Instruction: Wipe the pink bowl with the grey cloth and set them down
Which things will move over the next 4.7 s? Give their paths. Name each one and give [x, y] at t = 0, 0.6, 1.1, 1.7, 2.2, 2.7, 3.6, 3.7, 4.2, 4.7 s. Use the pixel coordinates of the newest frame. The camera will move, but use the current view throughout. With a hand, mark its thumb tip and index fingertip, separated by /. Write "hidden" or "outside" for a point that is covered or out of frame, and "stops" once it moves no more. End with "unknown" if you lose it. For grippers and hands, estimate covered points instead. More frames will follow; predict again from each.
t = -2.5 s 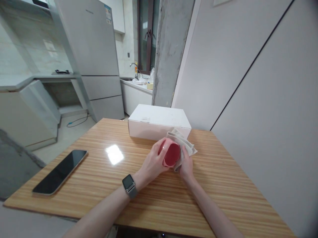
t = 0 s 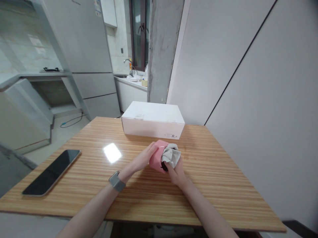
pink bowl: [159, 156] [152, 159] [158, 157] [159, 157] [161, 152] [159, 155] [161, 148] [162, 148] [162, 153] [155, 156]
grey cloth: [171, 155] [164, 162] [170, 157] [171, 155] [175, 151] [171, 154] [174, 149] [175, 147] [175, 150] [166, 162]
left hand: [157, 144]/[163, 145] [155, 143]/[162, 150] [159, 146]/[161, 154] [157, 146]/[158, 156] [157, 145]/[164, 146] [157, 141]/[163, 146] [159, 145]/[160, 144] [159, 145]/[160, 144] [161, 147]/[164, 148] unknown
right hand: [165, 160]/[161, 158] [158, 173]/[153, 168] [163, 165]/[158, 159] [164, 160]/[160, 156] [168, 153]/[166, 147] [164, 160]/[162, 153] [167, 150]/[164, 147] [168, 150]/[165, 147] [169, 151]/[165, 149] [159, 171]/[156, 167]

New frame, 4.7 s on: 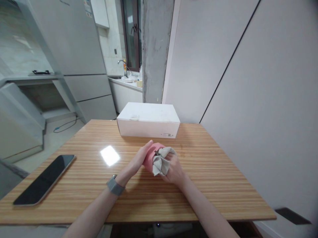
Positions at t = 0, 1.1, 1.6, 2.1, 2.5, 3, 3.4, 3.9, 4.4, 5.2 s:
pink bowl: [152, 156] [155, 154] [159, 153] [151, 153] [146, 149] [155, 154] [152, 150] [164, 151] [158, 145] [157, 147]
grey cloth: [162, 161] [167, 152] [172, 148] [161, 155] [163, 147] [164, 145] [166, 144] [169, 144] [172, 143] [169, 142]
right hand: [156, 170]/[153, 166] [162, 154]/[159, 154] [167, 150]/[164, 152] [153, 163]/[150, 160] [169, 144]/[166, 141] unknown

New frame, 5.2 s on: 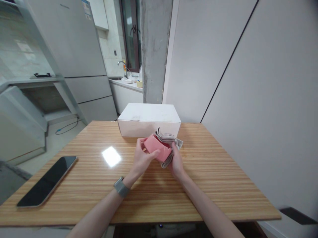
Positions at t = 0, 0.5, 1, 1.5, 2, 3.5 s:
right hand: [172, 142]/[165, 139] [176, 140]/[167, 140] [170, 142]/[165, 139] [176, 140]/[166, 140] [175, 141]/[168, 138] [165, 153]/[165, 140]

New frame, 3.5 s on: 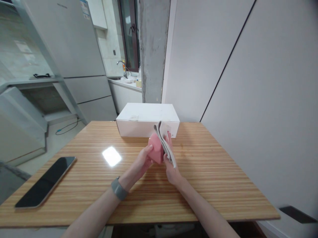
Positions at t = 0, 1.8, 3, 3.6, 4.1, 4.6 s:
grey cloth: [165, 143] [209, 180] [213, 181] stops
right hand: [163, 153]/[163, 139] [218, 177]/[217, 163] [168, 179]/[169, 185] [169, 180]/[170, 186] stops

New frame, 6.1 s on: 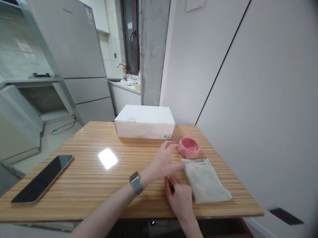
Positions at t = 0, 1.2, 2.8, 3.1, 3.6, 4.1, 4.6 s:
pink bowl: [189, 147] [114, 141] stops
grey cloth: [205, 180] [205, 180] [93, 187] [85, 189] stops
left hand: [184, 164]/[182, 147] [120, 142]/[110, 132] [86, 179]/[83, 170] [136, 180]/[133, 187] stops
right hand: [168, 178]/[167, 186] [176, 181]/[176, 184] [179, 192]/[178, 192] [162, 180]/[164, 188] stops

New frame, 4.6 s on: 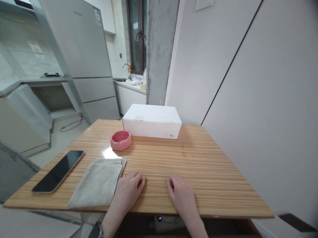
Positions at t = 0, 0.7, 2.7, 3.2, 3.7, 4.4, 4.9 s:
pink bowl: [121, 140] [121, 140] hidden [154, 144] stops
grey cloth: [98, 182] [98, 182] [98, 182] [102, 182] [111, 175] [172, 182] [187, 167]
right hand: [168, 179]/[170, 187] [169, 179]/[170, 187] [171, 179]/[170, 186] [170, 179]/[170, 187] [171, 178]/[172, 188] [178, 173]/[171, 172] [193, 163]/[192, 160]

